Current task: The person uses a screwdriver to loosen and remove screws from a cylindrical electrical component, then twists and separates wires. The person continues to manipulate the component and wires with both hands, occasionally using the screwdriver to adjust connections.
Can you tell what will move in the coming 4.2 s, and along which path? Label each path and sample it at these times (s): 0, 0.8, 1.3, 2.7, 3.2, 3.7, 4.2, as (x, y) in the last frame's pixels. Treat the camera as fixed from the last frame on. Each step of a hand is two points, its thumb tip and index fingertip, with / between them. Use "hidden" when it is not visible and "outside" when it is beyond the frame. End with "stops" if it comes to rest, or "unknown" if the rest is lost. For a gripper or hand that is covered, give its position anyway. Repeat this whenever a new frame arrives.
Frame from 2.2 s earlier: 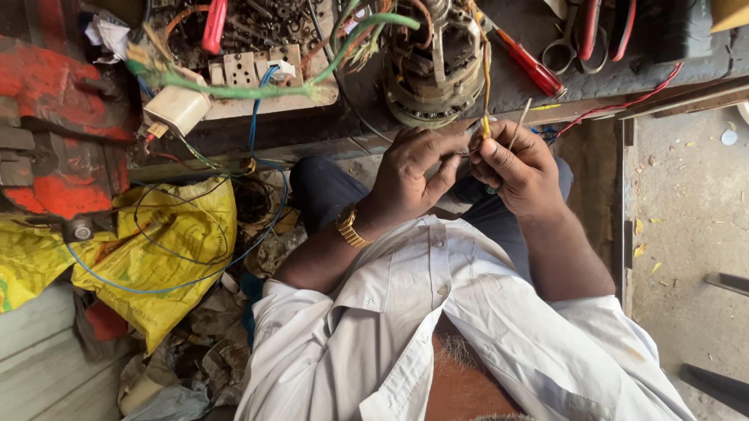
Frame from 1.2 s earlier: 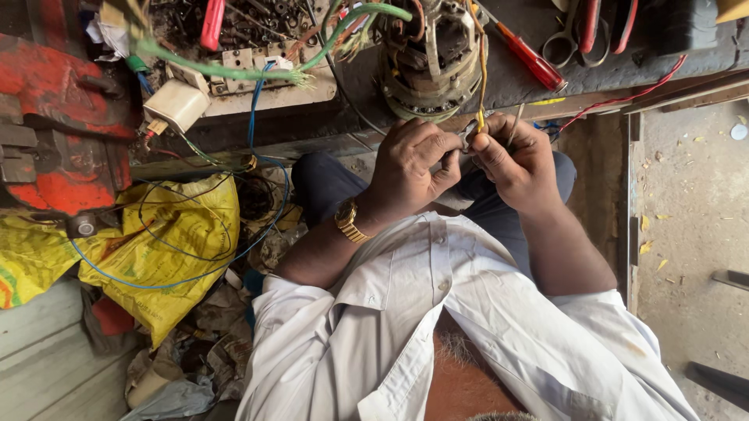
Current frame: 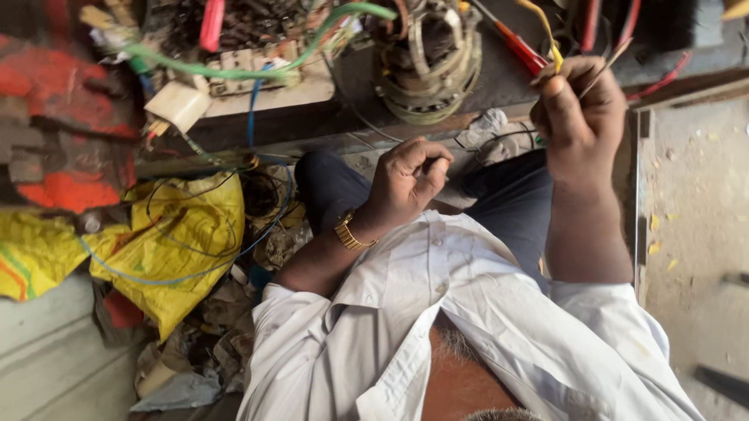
cylindrical electric motor with wire leads: (427, 44) (427, 44) (427, 44) (436, 46) (422, 44) (400, 36) (385, 27)
green-handled screwdriver: (583, 94) (554, 108) (539, 115) (499, 129) (499, 127) (492, 138) (496, 94)
thin black test lead wire: (374, 129) (387, 135) (383, 131) (358, 125) (332, 97) stops
left hand: (446, 162)/(448, 159) outside (328, 37)/(313, 7) (482, 73)/outside (414, 72)/outside (418, 81)/outside (481, 68)/outside
right hand: (560, 78)/(555, 86) (513, 95)/(516, 95) (508, 109)/(512, 99) (476, 117)/(494, 82) (459, 121)/(481, 69) (452, 134)/(501, 63) (452, 103)/outside

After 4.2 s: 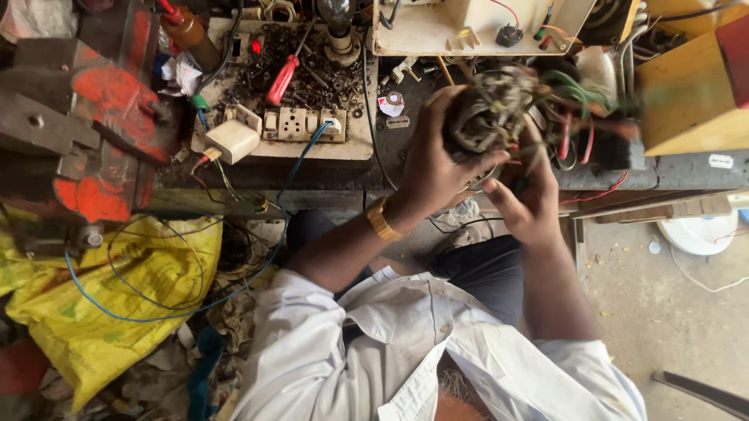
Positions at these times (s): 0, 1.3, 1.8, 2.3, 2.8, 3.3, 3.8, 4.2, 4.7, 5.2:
cylindrical electric motor with wire leads: (486, 117) (479, 130) (478, 131) (481, 125) (469, 107) (488, 119) (486, 123) stops
green-handled screwdriver: (520, 181) (488, 240) (478, 232) (521, 231) (508, 212) (502, 190) stops
left hand: (507, 162)/(462, 91) (501, 170)/(465, 100) (501, 173)/(462, 104) (510, 172)/(457, 123) (496, 140)/(450, 97) (505, 158)/(454, 101) (507, 155)/(454, 92) (506, 156)/(454, 93) (506, 153)/(458, 98) (503, 158)/(459, 99)
right hand: (487, 182)/(523, 113) (467, 232)/(470, 215) (477, 240)/(473, 221) (511, 250)/(519, 207) (500, 218)/(515, 184) (499, 196)/(509, 160) (488, 194)/(503, 164) (491, 194)/(505, 164) (488, 193)/(503, 161) (490, 188)/(506, 161)

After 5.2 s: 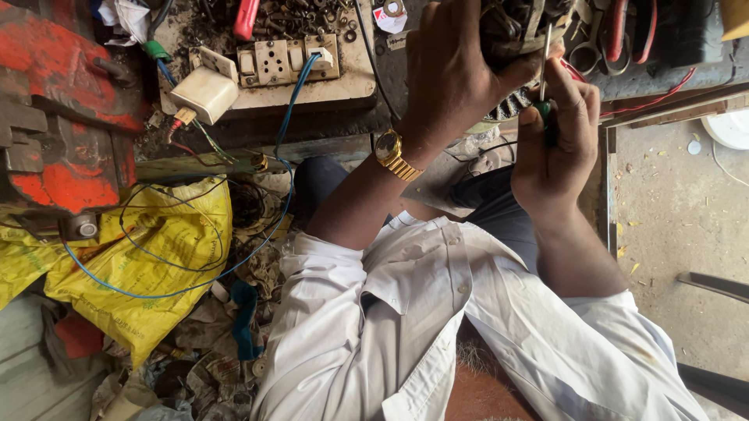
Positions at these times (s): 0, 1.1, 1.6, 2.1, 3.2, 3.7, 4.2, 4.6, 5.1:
cylindrical electric motor with wire leads: (524, 21) (527, 25) (527, 26) (518, 20) (500, 16) (506, 16) (513, 16) (523, 20) (523, 20)
green-handled screwdriver: (543, 103) (542, 102) (553, 85) (548, 117) (565, 63) (578, 84) (564, 91) (553, 98) (555, 102)
thin black test lead wire: (391, 111) (391, 111) (391, 111) (391, 111) (391, 111) (391, 111) (391, 111) (399, 88) (412, 94)
left hand: (546, 62)/outside (542, 72)/outside (546, 73)/outside (543, 69)/outside (513, 65)/outside (515, 71)/outside (515, 80)/outside (529, 126)/(538, 91) (529, 117)/(540, 97)
right hand: (529, 105)/(553, 66) (529, 109)/(551, 73) (549, 98)/(557, 69) (535, 115)/(551, 93) (528, 58)/(553, 47) (536, 81)/(561, 75) (529, 106)/(540, 100) (533, 114)/(529, 102) (524, 119)/(523, 104)

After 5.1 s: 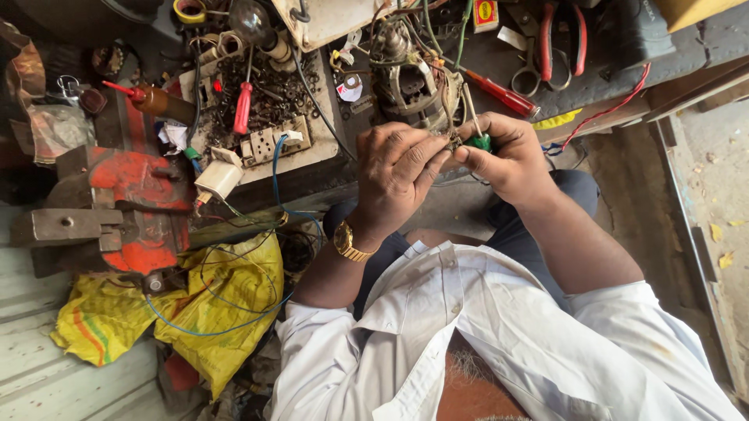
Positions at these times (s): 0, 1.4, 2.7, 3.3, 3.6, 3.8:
green-handled screwdriver: (479, 134) (485, 70) stops
left hand: (447, 155)/(444, 138) (438, 155)/(436, 137) (442, 162)/(435, 152) (439, 161)/(432, 149) (437, 161)/(430, 154) (433, 157)/(425, 148)

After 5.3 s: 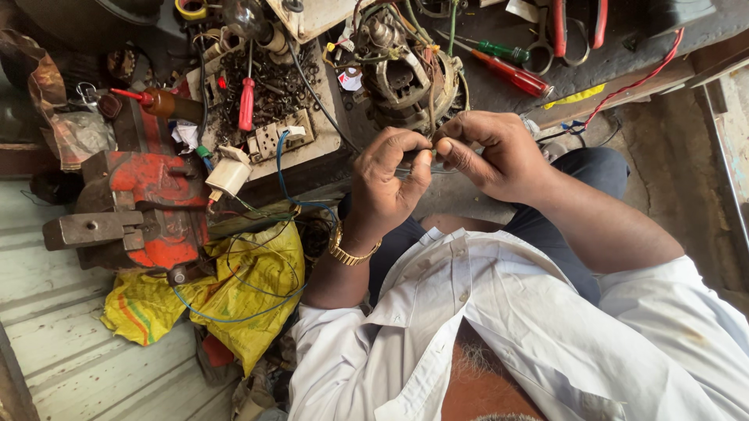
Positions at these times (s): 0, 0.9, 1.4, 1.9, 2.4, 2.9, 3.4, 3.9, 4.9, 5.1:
thin black test lead wire: (351, 145) (355, 145) (356, 140) (358, 144) (360, 144) (357, 146) (345, 155) (344, 157) (336, 165) (317, 179)
left hand: (425, 153)/(423, 143) (433, 155)/(430, 147) (422, 153)/(423, 148) (424, 156)/(423, 148) (427, 158)/(426, 150) (423, 160)/(424, 154) (420, 163)/(419, 154) (426, 164)/(424, 153) (419, 176)/(418, 166) (420, 180)/(425, 171)
right hand: (439, 148)/(443, 148) (446, 156)/(452, 147) (452, 158)/(455, 141) (445, 154)/(438, 157) (445, 162)/(451, 154) (436, 172)/(436, 153) (445, 161)/(440, 157) (441, 162)/(443, 156) (450, 178)/(458, 161) (445, 192)/(449, 165)

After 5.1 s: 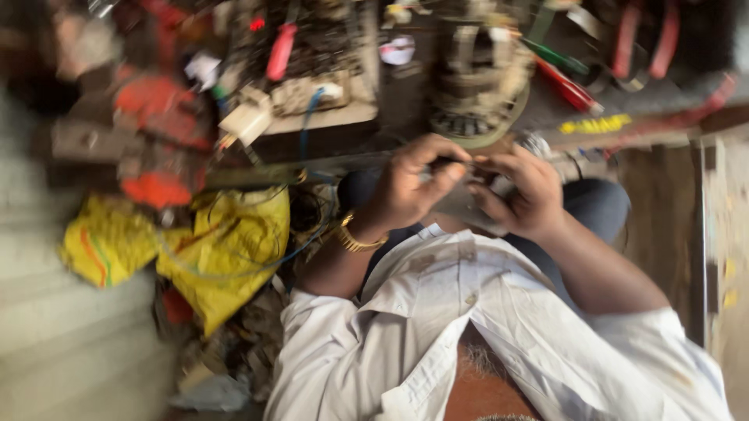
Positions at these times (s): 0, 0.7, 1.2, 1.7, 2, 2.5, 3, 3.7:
cylindrical electric motor with wire leads: (480, 61) (480, 61) (480, 61) (480, 61) (480, 61) (480, 61) (480, 61) (470, 46)
thin black test lead wire: (400, 130) (318, 165) (298, 116) (357, 142) (358, 124) stops
left hand: (456, 169)/(463, 161) (463, 181)/(468, 173) (423, 157)/(421, 153) (304, 51)/(294, 38) (312, 104)/(300, 84) (321, 99)/(312, 85) (273, 64)/(261, 48) (479, 115)/(442, 24)
right hand: (472, 188)/(485, 161) (474, 183)/(478, 170) (462, 199)/(472, 163) (481, 195)/(488, 166) (477, 196)/(483, 170) (471, 204)/(474, 182) (469, 207)/(472, 189) (517, 121)/(516, 108)

